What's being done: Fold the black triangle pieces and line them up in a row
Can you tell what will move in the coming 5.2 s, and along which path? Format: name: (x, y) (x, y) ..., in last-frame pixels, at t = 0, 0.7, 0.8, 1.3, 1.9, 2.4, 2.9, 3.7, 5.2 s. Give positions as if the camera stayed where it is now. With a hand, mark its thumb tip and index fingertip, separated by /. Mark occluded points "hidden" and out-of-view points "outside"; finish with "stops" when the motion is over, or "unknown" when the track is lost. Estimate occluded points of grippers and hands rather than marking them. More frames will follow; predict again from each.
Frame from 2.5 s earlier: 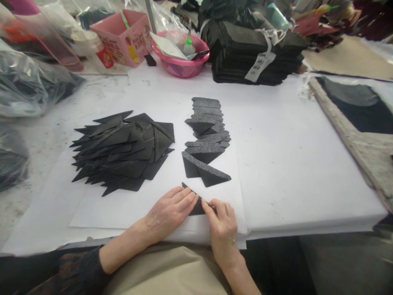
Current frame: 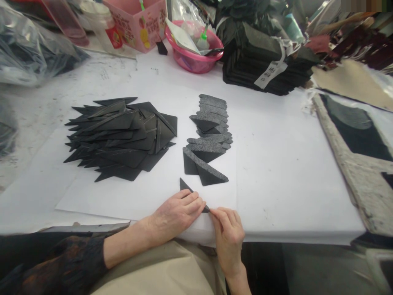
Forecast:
black triangle piece: (192, 196) (191, 195) (191, 195) (191, 195) (191, 195) (191, 194) (190, 194) (195, 202) (200, 209)
left hand: (199, 209)/(206, 203) (201, 213)/(209, 206) (201, 212)/(210, 205) (201, 212)/(210, 207) (201, 215)/(210, 208) (200, 214)/(208, 208) (199, 213)/(206, 208) (187, 201)/(195, 197) (196, 204)/(191, 209)
right hand: (213, 215)/(210, 212) (216, 216)/(211, 211) (216, 217)/(212, 211) (217, 218)/(211, 213) (219, 221)/(214, 213) (219, 222)/(212, 213) (218, 219)/(208, 209) (206, 209)/(210, 208) (225, 203)/(217, 206)

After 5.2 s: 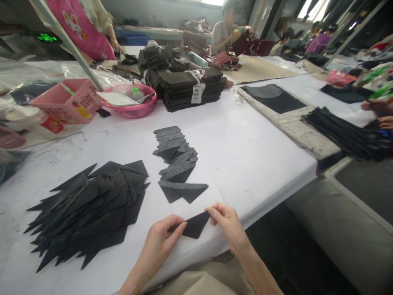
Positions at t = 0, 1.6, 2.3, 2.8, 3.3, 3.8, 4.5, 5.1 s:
black triangle piece: (196, 225) (192, 220) (130, 209) stops
black triangle piece: (187, 192) (187, 192) (187, 192) (185, 189) (186, 195) (207, 180) (199, 231) (196, 233)
left hand: (186, 222)/(187, 230) (163, 215)/(176, 216) (97, 217)/(104, 216) (164, 210)/(168, 201) (174, 203)/(177, 196) (172, 204)/(178, 196) (183, 224)/(184, 228) (185, 225)/(184, 224)
right hand: (208, 206)/(206, 213) (209, 201)/(213, 212) (206, 195)/(205, 198) (190, 195)/(188, 184) (187, 190)/(191, 192) (206, 172)/(207, 173) (204, 223)/(202, 225) (195, 223)/(193, 223)

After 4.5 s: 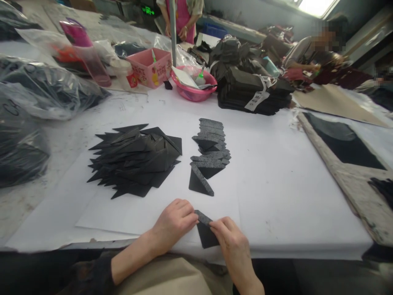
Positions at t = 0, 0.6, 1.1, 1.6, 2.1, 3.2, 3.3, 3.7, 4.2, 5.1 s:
black triangle piece: (207, 231) (202, 230) (199, 231) (199, 231) (198, 231) (190, 224) (189, 224) (192, 225) (192, 225) (189, 218)
left hand: (196, 215)/(195, 219) (198, 217)/(196, 215) (194, 218)/(198, 214) (194, 218)/(196, 216) (193, 218)/(196, 216) (185, 214)/(190, 208) stops
right hand: (214, 227)/(210, 226) (205, 221)/(203, 219) (205, 223)/(202, 225) (204, 225)/(199, 218) (204, 225)/(199, 218) (195, 215)/(190, 210) (196, 216)/(192, 211) (203, 223)/(199, 219) (203, 224)/(198, 217) (204, 224)/(197, 215)

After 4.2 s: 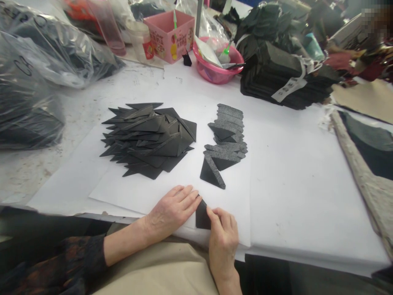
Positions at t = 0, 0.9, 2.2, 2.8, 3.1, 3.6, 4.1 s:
black triangle piece: (203, 216) (200, 209) (203, 208) (203, 207) (202, 205) (201, 201) (200, 201)
left hand: (193, 204)/(200, 198) (194, 203)/(201, 198) (199, 208)/(207, 202) (205, 212)/(212, 208) (208, 214)/(213, 210) (209, 218)/(216, 213) (209, 221)/(217, 215)
right hand: (212, 216)/(207, 207) (213, 216)/(207, 206) (222, 224)/(216, 218) (222, 224)/(217, 218) (223, 225)/(216, 218) (222, 225)/(217, 219) (223, 226)/(219, 221)

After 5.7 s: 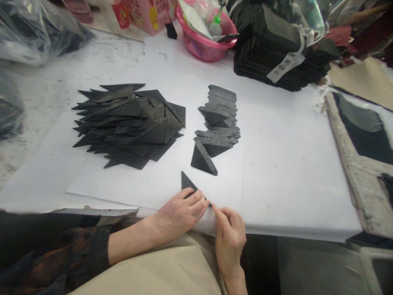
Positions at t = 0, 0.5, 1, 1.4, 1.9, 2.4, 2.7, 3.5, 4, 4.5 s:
black triangle piece: (192, 188) (192, 189) (192, 195) (191, 194) (188, 199) (132, 154) (147, 162) stops
black triangle piece: (201, 160) (201, 160) (201, 160) (201, 160) (201, 160) (202, 157) (196, 173) (193, 192) stops
left hand: (203, 210)/(210, 203) (200, 208)/(207, 202) (182, 187)/(190, 185) (180, 185)/(190, 183) (183, 186)/(191, 183) (119, 131)/(116, 119) (170, 169)/(176, 168) (186, 179)/(194, 173) (186, 179)/(190, 177) (186, 179)/(189, 177)
right hand: (220, 215)/(213, 206) (219, 215)/(210, 203) (224, 218)/(212, 206) (209, 204)/(203, 195) (202, 198)/(203, 202) (207, 158)/(212, 153) (202, 171)/(199, 163) (200, 187)/(198, 180) (200, 188)/(194, 183) (199, 188)/(194, 180)

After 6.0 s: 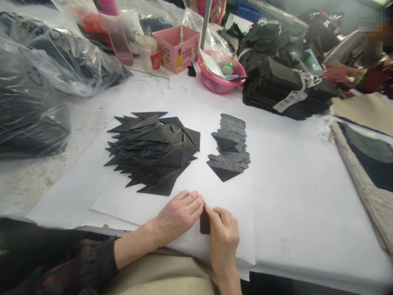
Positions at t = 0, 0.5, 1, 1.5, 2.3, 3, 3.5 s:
black triangle piece: (205, 220) (207, 222) (208, 222) (209, 223) (212, 225) stops
left hand: (200, 208)/(205, 203) (200, 211)/(207, 204) (200, 213)/(208, 205) (201, 215)/(210, 207) (205, 220)/(214, 213) (208, 219)/(217, 213) (208, 223)/(217, 216)
right hand: (212, 215)/(206, 207) (215, 221)/(211, 216) (220, 230)/(215, 218) (225, 235)/(220, 226) (228, 239)/(222, 228) (230, 239)/(224, 225) (231, 239)/(221, 225)

